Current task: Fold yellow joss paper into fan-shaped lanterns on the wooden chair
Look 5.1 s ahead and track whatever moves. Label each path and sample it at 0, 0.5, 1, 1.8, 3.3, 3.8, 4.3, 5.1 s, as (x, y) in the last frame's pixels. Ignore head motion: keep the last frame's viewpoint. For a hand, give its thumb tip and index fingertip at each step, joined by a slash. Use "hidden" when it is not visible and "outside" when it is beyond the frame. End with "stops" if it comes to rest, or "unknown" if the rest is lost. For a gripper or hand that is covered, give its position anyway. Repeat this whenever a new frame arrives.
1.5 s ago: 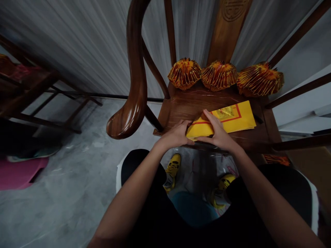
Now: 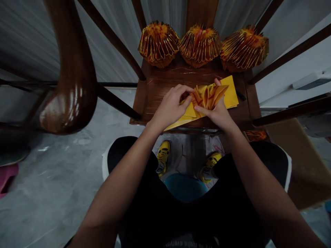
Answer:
stack of yellow joss paper: (203, 103) (205, 102) (204, 101) (200, 104) (204, 101) (201, 101) (190, 103) (194, 103)
left hand: (191, 98)/(195, 95) (189, 110)/(192, 104) (189, 107)/(192, 98) (181, 109)/(183, 99) (196, 107)/(203, 90) (204, 109)/(204, 88) unknown
right hand: (196, 107)/(214, 77) (209, 95)/(209, 83) (209, 95)/(205, 86) (195, 108)/(195, 88) (211, 111)/(210, 109) (211, 98)/(209, 90) (199, 99)/(188, 94) (175, 108)/(172, 96)

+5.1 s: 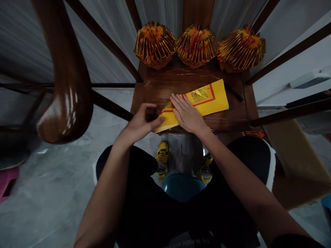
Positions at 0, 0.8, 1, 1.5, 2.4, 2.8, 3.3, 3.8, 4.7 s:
stack of yellow joss paper: (191, 105) (191, 103) (190, 104) (189, 104) (181, 108) (179, 107) (179, 106) (177, 106) (180, 102)
left hand: (166, 117)/(162, 109) (186, 112)/(181, 98) (186, 112)/(182, 98) (194, 116)/(181, 95) (165, 106)/(162, 102) (163, 107)/(160, 101) (156, 113)/(159, 104) (157, 113)/(166, 104) (175, 114)/(171, 106)
right hand: (173, 111)/(169, 98) (213, 100)/(215, 84) (208, 106)/(208, 96) (205, 101)/(205, 97) (201, 108)/(206, 87) (205, 108)/(204, 89) (195, 116)/(193, 96) (196, 118)/(194, 97) (174, 108)/(168, 104)

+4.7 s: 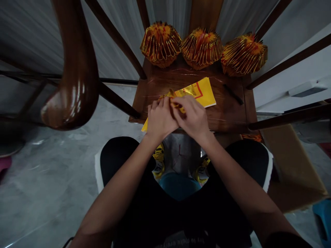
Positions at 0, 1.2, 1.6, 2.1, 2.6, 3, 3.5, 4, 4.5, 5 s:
stack of yellow joss paper: (182, 100) (194, 106) (196, 104) (195, 109) (194, 111) (194, 110) (195, 110) (192, 109) stops
left hand: (176, 112)/(173, 104) (172, 95)/(176, 89) (192, 122)/(183, 97) (178, 124)/(182, 102) (177, 127)/(183, 102) (178, 127)/(183, 101) (185, 130)/(182, 101) (190, 114)/(183, 99) (173, 110)/(174, 103) (164, 116)/(164, 124)
right hand: (177, 105)/(171, 101) (178, 111)/(174, 97) (180, 110)/(175, 97) (187, 108)/(181, 99) (214, 112)/(211, 103) (216, 117)/(214, 115) (212, 102)/(218, 92) (194, 96)/(185, 93) (189, 105)/(183, 95) (180, 109)/(176, 95)

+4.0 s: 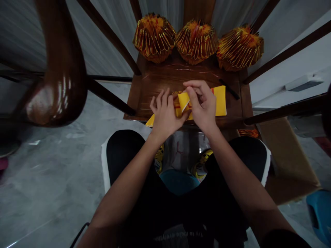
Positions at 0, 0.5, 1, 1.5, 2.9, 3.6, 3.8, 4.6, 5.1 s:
left hand: (185, 110)/(177, 95) (167, 107)/(168, 99) (158, 113)/(158, 121) (163, 128)/(164, 104) (182, 98)/(187, 100) (184, 107)/(186, 100) stops
right hand: (187, 91)/(178, 88) (183, 101)/(177, 91) (174, 105)/(170, 92) (165, 111)/(161, 99) (167, 115)/(161, 109) (204, 112)/(206, 94) (202, 114)/(197, 108) (194, 109)/(202, 102) (211, 100)/(211, 94)

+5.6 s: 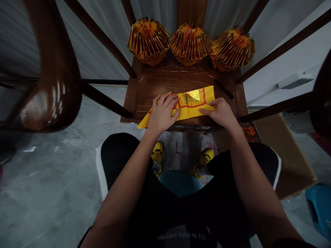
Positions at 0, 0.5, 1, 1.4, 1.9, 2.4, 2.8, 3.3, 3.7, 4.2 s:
stack of yellow joss paper: (181, 105) (180, 104) (179, 105) (181, 104) (180, 106) (187, 102) (188, 99) (192, 99) (193, 98) (198, 104)
left hand: (181, 109)/(182, 100) (189, 115)/(179, 100) (178, 102)/(179, 102) (173, 104)/(175, 104) (170, 105)/(171, 103) (158, 118)/(161, 121) (168, 116)/(165, 125) (173, 121)/(165, 110) (175, 122)/(180, 111) (174, 124)/(176, 106)
right hand: (200, 108)/(206, 107) (185, 97)/(183, 99) (189, 104)/(181, 107) (215, 87)/(215, 106) (196, 105)/(205, 102) (212, 96)/(221, 93) (186, 101)/(191, 92) (174, 121)/(168, 112) (186, 110)/(179, 106) (182, 100)/(177, 91)

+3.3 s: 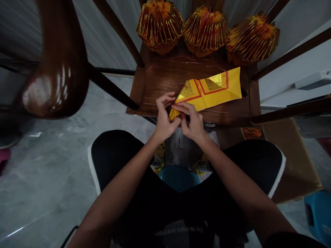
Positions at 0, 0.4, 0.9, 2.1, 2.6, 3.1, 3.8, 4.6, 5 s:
stack of yellow joss paper: (204, 93) (204, 92) (208, 100) (206, 104) (205, 103) (206, 101) (204, 103) stops
left hand: (181, 116)/(174, 103) (183, 117)/(189, 106) (181, 119)/(185, 99) (178, 115)/(181, 102) (177, 110)/(179, 97) (176, 112)/(180, 98) (177, 118)/(178, 97) (199, 107)/(203, 97) (199, 107)/(203, 98)
right hand: (182, 116)/(177, 105) (196, 105)/(189, 99) (191, 94)/(186, 84) (178, 108)/(178, 89) (182, 103)/(178, 87) (179, 109)/(180, 89) (181, 124)/(182, 102) (228, 104)/(235, 83) (223, 109)/(237, 86)

